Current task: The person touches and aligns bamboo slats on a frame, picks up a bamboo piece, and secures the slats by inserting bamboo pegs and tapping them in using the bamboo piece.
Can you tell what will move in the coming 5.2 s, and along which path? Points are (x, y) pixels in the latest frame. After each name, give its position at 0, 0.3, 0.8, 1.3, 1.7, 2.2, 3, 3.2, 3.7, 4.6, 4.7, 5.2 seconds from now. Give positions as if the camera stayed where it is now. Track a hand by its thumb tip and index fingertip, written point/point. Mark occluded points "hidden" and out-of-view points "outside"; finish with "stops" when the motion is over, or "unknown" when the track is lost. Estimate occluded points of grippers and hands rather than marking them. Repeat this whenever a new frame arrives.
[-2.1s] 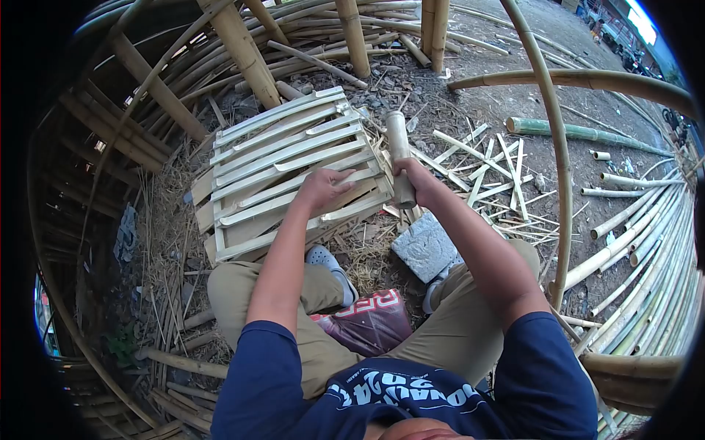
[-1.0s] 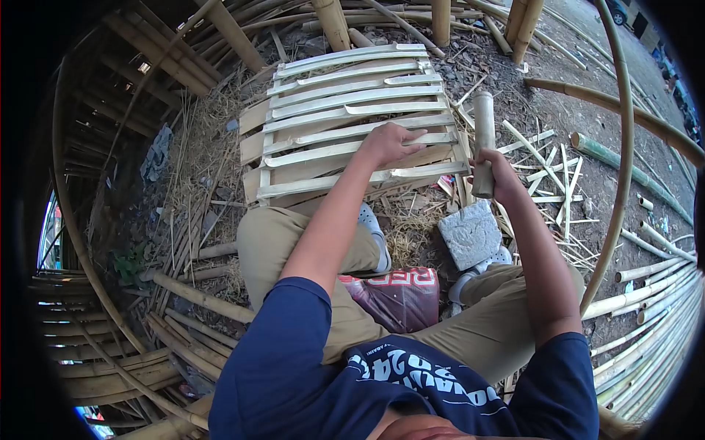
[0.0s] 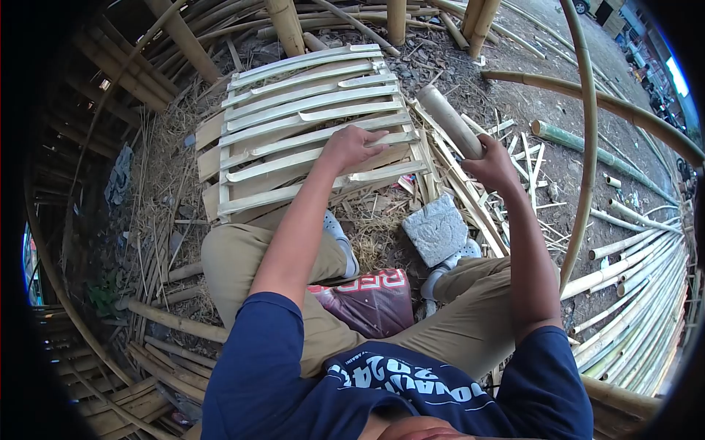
short thick bamboo tube: (452, 123) (461, 115) (443, 130) (443, 128) (439, 143) (436, 142) (438, 130) (449, 124) (461, 112) (441, 118) (432, 127) (428, 146)
right hand: (466, 163)/(473, 146) (474, 160)/(481, 142) (461, 168)/(467, 137) (462, 165)/(459, 129) (459, 171)/(456, 137) (457, 175)/(450, 141) (451, 169)/(454, 133) (457, 164)/(467, 129) (455, 157)/(468, 122) (451, 158)/(458, 123) (449, 166)/(448, 131) (448, 177)/(441, 145)

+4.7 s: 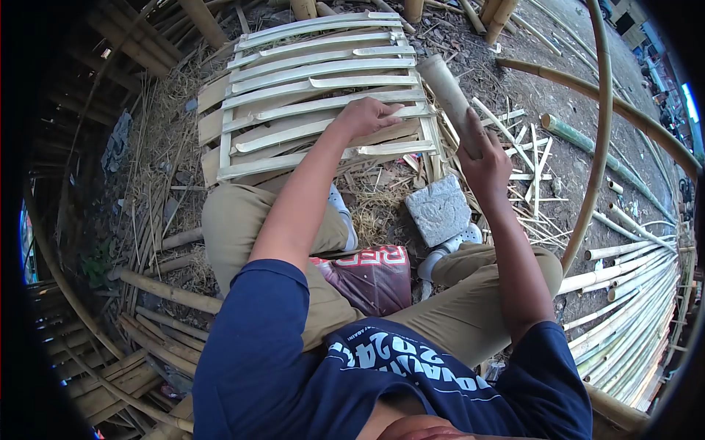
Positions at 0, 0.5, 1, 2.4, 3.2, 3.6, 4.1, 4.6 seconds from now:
short thick bamboo tube: (452, 103) (444, 123) (449, 121) (453, 118) (457, 135) (457, 134) (456, 132) (454, 128)
right hand: (465, 146)/(468, 109) (461, 157)/(458, 123) (470, 159)/(466, 123) (462, 162)/(464, 124) (474, 174)/(474, 137) (475, 171)/(472, 135) (475, 169)/(471, 131) (477, 164)/(468, 128)

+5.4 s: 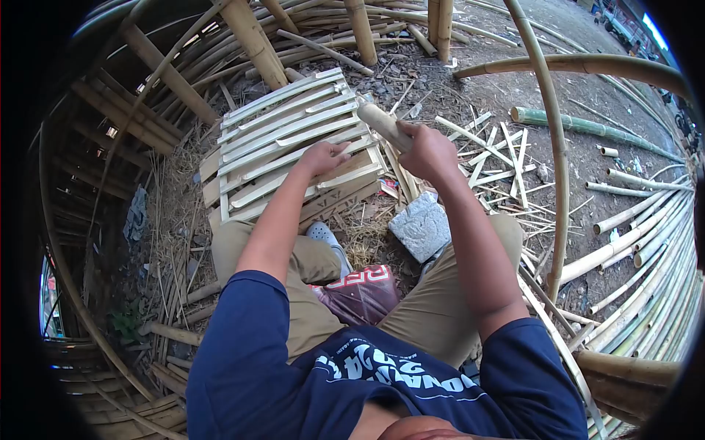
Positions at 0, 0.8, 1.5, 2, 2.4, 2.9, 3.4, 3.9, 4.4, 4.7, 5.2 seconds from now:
thin bamboo slat: (301, 168) (296, 165) (303, 164) (303, 164) (303, 164) (303, 164) (303, 164) (303, 164) (310, 164) (310, 167) (307, 149)
slatted bamboo frame: (293, 139) (293, 139) (293, 139) (293, 139) (293, 139) (295, 143) (302, 136) (309, 134) (298, 129) stops
left hand: (351, 158)/(350, 144) (322, 164)/(323, 144) (327, 188)/(345, 173) (326, 185)/(345, 169) (239, 151)/(224, 148) (228, 173)/(225, 177) (228, 159)/(225, 166) (248, 155)/(241, 155) (325, 170)/(324, 156) (321, 166)/(326, 157) (320, 153)/(326, 135)
right hand: (408, 157)/(400, 125) (378, 137)/(391, 145) (370, 144)/(383, 147) (375, 145)/(385, 149) (372, 148)/(381, 151) (368, 142)/(380, 145) (375, 140)/(385, 142) (379, 144)/(390, 146) (381, 144)/(390, 146) (383, 143)/(389, 145) (384, 138)/(389, 142)

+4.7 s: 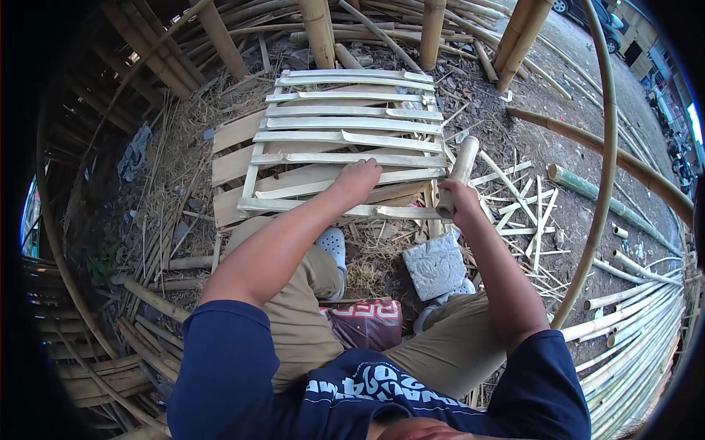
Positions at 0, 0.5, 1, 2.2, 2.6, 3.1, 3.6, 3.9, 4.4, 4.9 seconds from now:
short thick bamboo tube: (458, 176) (460, 174) (461, 172) (470, 168) (468, 166) (475, 170) (460, 173) (457, 173) (460, 167) (460, 168)
thin bamboo slat: (350, 181) (356, 163) (353, 156) (354, 166) (353, 170) (358, 173) (350, 173) (344, 169) stops
left hand: (364, 185)/(372, 176) (369, 174)/(382, 154) (369, 165)/(392, 143) (375, 174)/(392, 163) (378, 178)/(392, 163) (371, 182)/(393, 166) (362, 181)/(389, 165) (352, 175)/(380, 163) (370, 178)/(386, 160) (376, 178)/(395, 167)
right hand: (441, 183)/(444, 186) (445, 181)/(446, 184) (448, 175)/(448, 178) (458, 172)/(456, 175) (456, 171)/(454, 173) (461, 176)/(460, 179) (446, 180)/(447, 183) (445, 181)/(446, 183) (448, 175)/(447, 179) (448, 175)/(447, 179)

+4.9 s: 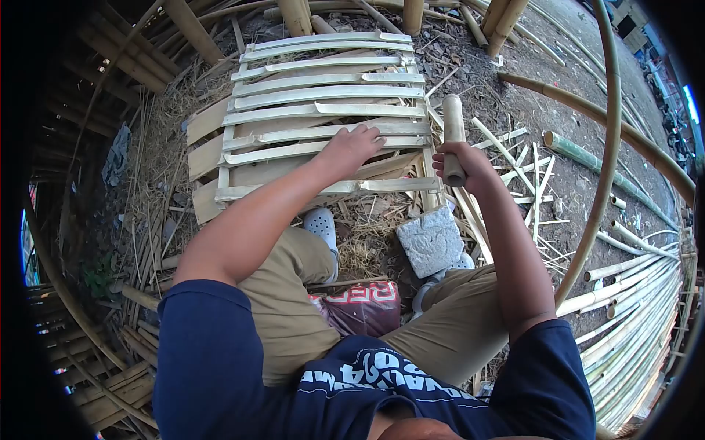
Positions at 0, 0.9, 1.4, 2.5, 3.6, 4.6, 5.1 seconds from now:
short thick bamboo tube: (454, 139) (458, 111) (468, 107) (517, 92) (496, 132) (496, 144) (517, 146)
thin bamboo slat: (326, 146) (330, 118) (327, 120) (314, 107) (355, 109) (369, 115) (371, 116)
left hand: (360, 155)/(380, 141) (368, 136)/(397, 136) (371, 139)/(389, 129) (358, 103)/(367, 93) (392, 96)/(384, 93) (396, 104)/(390, 102) (404, 100)/(396, 96)
right hand: (441, 147)/(439, 151) (440, 138)/(452, 135) (444, 125)/(455, 128) (489, 132)/(510, 131) (479, 141)/(477, 148) (492, 143)/(479, 144) (512, 132)/(500, 135)

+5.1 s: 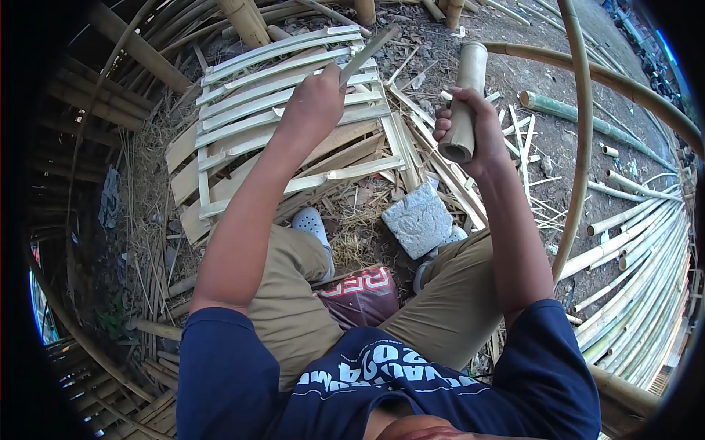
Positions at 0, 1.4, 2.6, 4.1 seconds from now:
short thick bamboo tube: (466, 102) (425, 121) (468, 85) (420, 103)
thin bamboo slat: (315, 108) (320, 112) (346, 131) (354, 130)
left hand: (343, 86)/(335, 84) (346, 81)/(338, 82) (379, 96)/(371, 112) (367, 88)/(368, 111)
right hand: (456, 89)/(447, 96) (413, 115)/(413, 128) (447, 91)/(430, 78) (404, 135)/(400, 135)

